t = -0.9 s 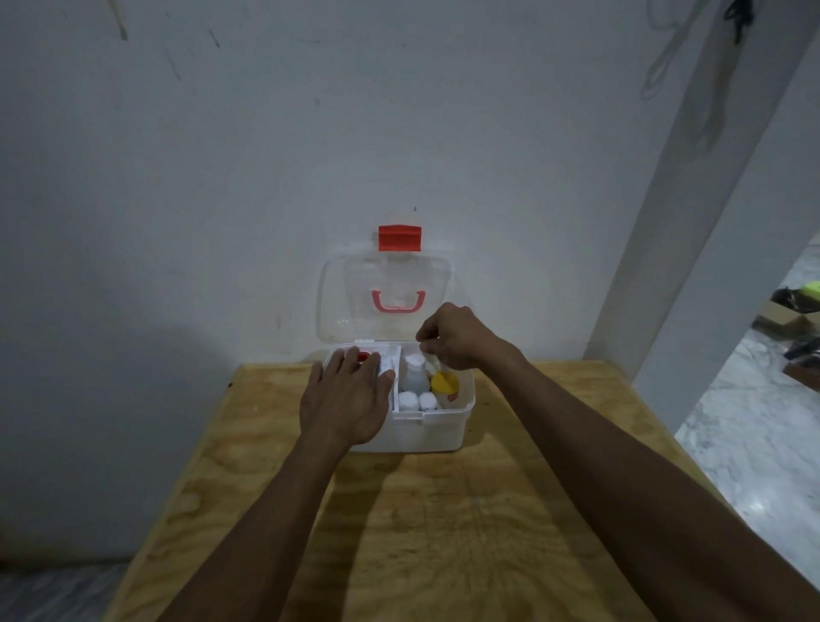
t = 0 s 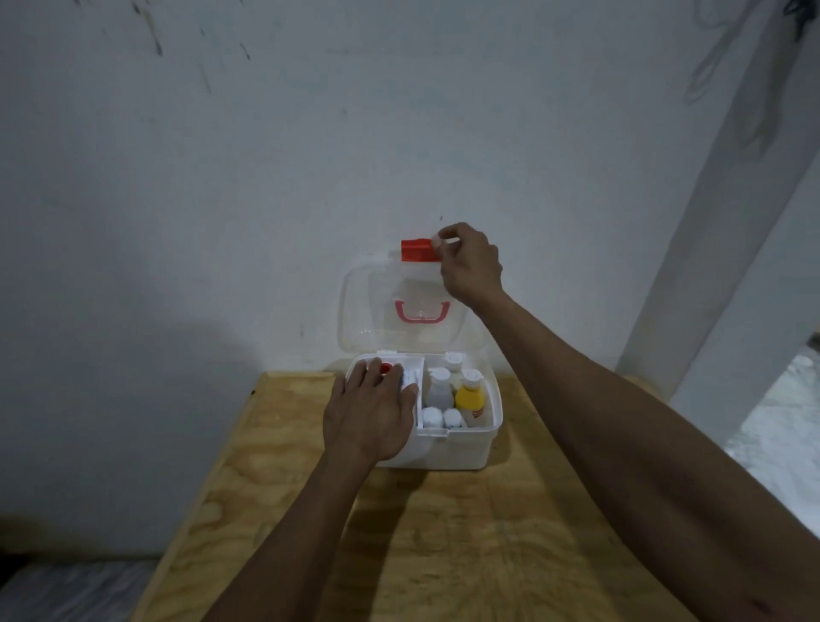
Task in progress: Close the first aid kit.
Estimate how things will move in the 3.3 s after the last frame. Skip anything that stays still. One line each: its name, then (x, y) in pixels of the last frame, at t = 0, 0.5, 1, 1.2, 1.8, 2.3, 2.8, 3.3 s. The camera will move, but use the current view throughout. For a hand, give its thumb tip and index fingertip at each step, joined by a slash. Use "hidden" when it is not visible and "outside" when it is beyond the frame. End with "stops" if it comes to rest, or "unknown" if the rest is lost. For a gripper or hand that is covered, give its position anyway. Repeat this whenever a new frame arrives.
white first aid kit with clear lid and red latch: (424, 413) (425, 415) (422, 423) (422, 420) (423, 422) (423, 419) (421, 388) (423, 377)
left hand: (409, 385)/(398, 366) (404, 381)/(393, 363) (364, 372)/(366, 354) (379, 392)/(378, 368) (405, 420)/(383, 369) (409, 426)/(378, 368) (407, 389)/(379, 343) (409, 378)/(381, 336)
right hand: (436, 236)/(440, 236) (444, 255)/(441, 260) (445, 378)/(442, 369) (439, 420)/(438, 414) (438, 426)/(452, 376) (431, 429)/(465, 366) (433, 392)/(459, 337) (434, 380)/(459, 328)

